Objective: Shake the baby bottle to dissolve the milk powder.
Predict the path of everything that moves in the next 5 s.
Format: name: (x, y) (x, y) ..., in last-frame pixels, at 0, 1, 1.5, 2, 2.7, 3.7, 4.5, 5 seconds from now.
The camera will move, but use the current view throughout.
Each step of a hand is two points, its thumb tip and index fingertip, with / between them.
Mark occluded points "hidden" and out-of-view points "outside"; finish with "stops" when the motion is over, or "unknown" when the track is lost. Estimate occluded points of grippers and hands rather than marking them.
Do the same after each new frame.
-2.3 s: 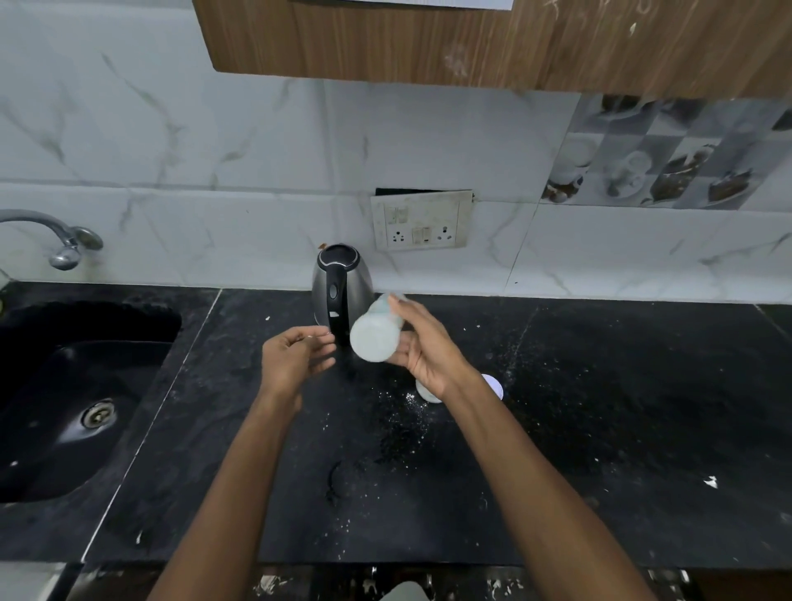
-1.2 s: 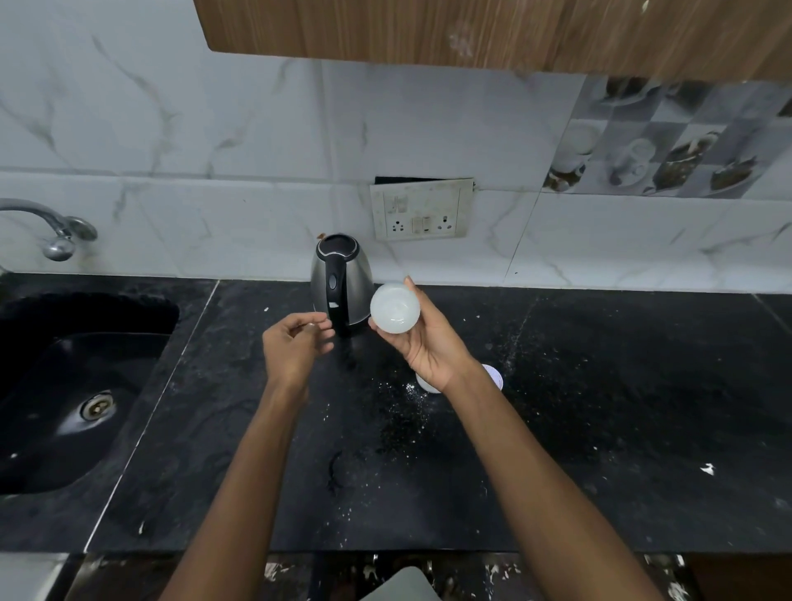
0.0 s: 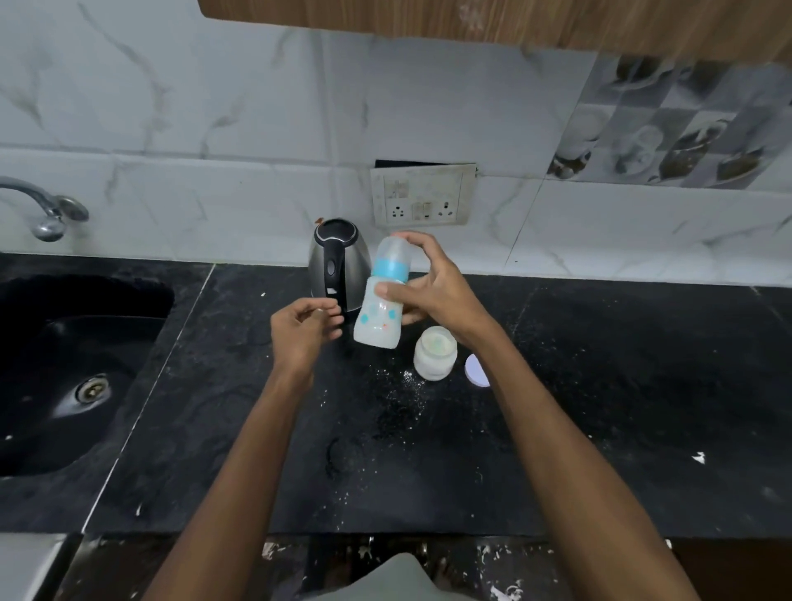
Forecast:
baby bottle with blue collar: (384, 294) (382, 290) (387, 300) (410, 281) (379, 308) (372, 327) (386, 313) (359, 309)
left hand: (322, 313)/(333, 307) (329, 316)/(335, 311) (330, 314)/(339, 306) (325, 309)/(335, 302) (323, 308)/(332, 302) (324, 320)/(333, 312) (344, 330)/(355, 310) (375, 347)/(361, 325)
right hand: (382, 280)/(397, 241) (384, 275)/(409, 256) (394, 283)/(408, 264) (415, 274)/(389, 297) (378, 282)/(406, 259) (362, 312)/(383, 287) (387, 300)/(372, 317) (339, 334)/(359, 302)

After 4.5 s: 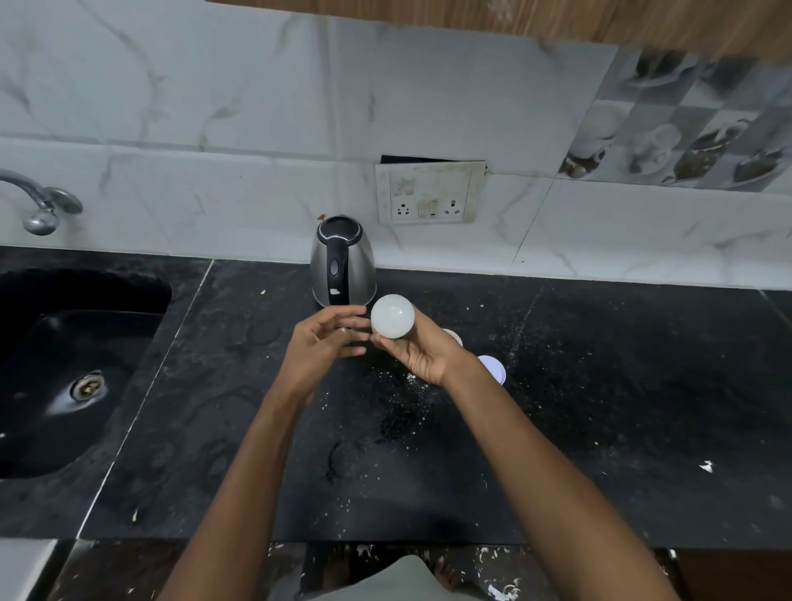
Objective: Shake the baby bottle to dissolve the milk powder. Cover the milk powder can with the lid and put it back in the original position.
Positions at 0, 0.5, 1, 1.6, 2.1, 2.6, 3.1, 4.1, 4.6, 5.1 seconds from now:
baby bottle with blue collar: (392, 317) (365, 313) (371, 325) (380, 335) stops
white milk powder can: (453, 338) (453, 338) (453, 338) (453, 338) (453, 338) (453, 338) (545, 281) (553, 282) (512, 287) (495, 288)
lavender round lid: (491, 369) (491, 369) (491, 369) (491, 369) (491, 369) (491, 369) (491, 366) (479, 337) (471, 351) (458, 336)
left hand: (349, 335)/(361, 314) (381, 353)/(366, 328) (369, 358)/(356, 319) (353, 348)/(356, 329) (353, 354)/(360, 342) (407, 348)/(402, 330) (462, 375)/(420, 328) (464, 370)/(444, 336) (459, 370)/(443, 337) (463, 368)/(432, 337)
right hand: (393, 303)/(378, 321) (345, 340)/(364, 306) (360, 341)/(379, 317) (371, 346)/(391, 334) (375, 350)/(391, 332) (456, 300)/(454, 292) (481, 388)/(503, 352) (473, 364)/(472, 318) (471, 377)/(442, 332) (461, 366)/(443, 303)

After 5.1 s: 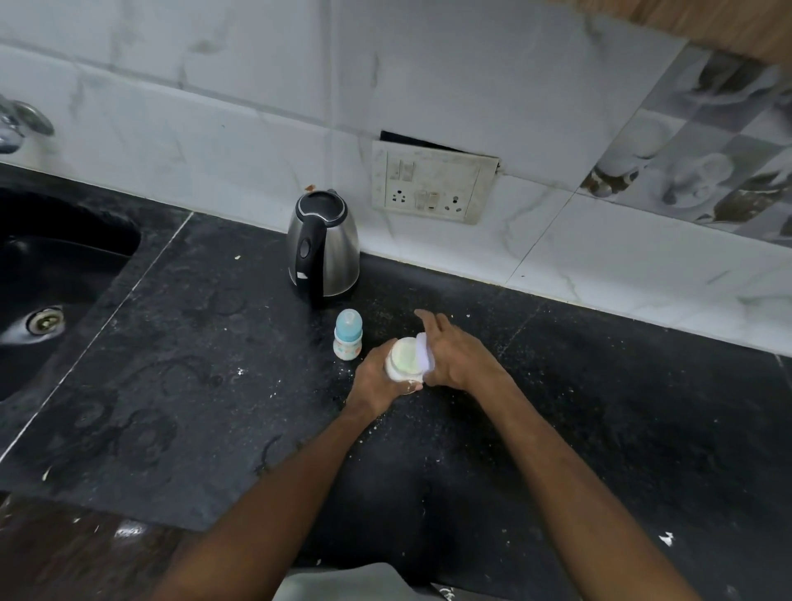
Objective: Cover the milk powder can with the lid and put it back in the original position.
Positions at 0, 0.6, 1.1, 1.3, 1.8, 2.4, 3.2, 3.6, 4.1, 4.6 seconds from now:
lavender round lid: (423, 353) (405, 354) stops
right hand: (422, 384)/(418, 311) (405, 377)/(395, 341) (394, 360)/(418, 338) (407, 345)/(438, 343) (404, 357)/(408, 335) (401, 346)/(421, 338) (402, 376)/(395, 334) (393, 375)/(403, 336) (390, 368)/(411, 330) (391, 368)/(402, 332)

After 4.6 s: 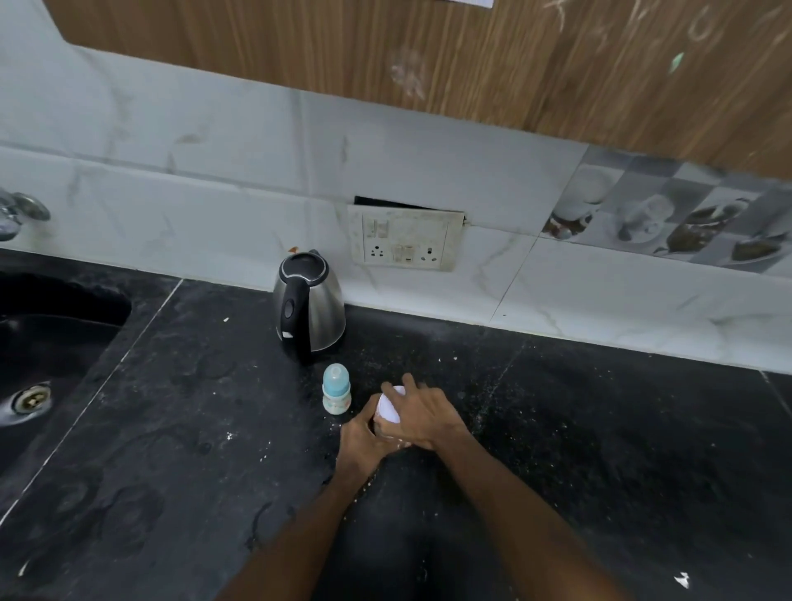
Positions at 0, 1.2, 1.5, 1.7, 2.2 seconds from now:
white milk powder can: (389, 421) (393, 421) (396, 375) (397, 346) (395, 336)
lavender round lid: (391, 404) (400, 405) (402, 361) (403, 332) (399, 321)
left hand: (412, 445)/(391, 398) (376, 450)/(362, 413) (374, 453)/(377, 444) (372, 453)/(378, 443) (375, 452)/(373, 439)
right hand: (379, 420)/(389, 381) (384, 433)/(407, 389) (386, 385)/(413, 350) (386, 354)/(415, 325) (386, 345)/(411, 316)

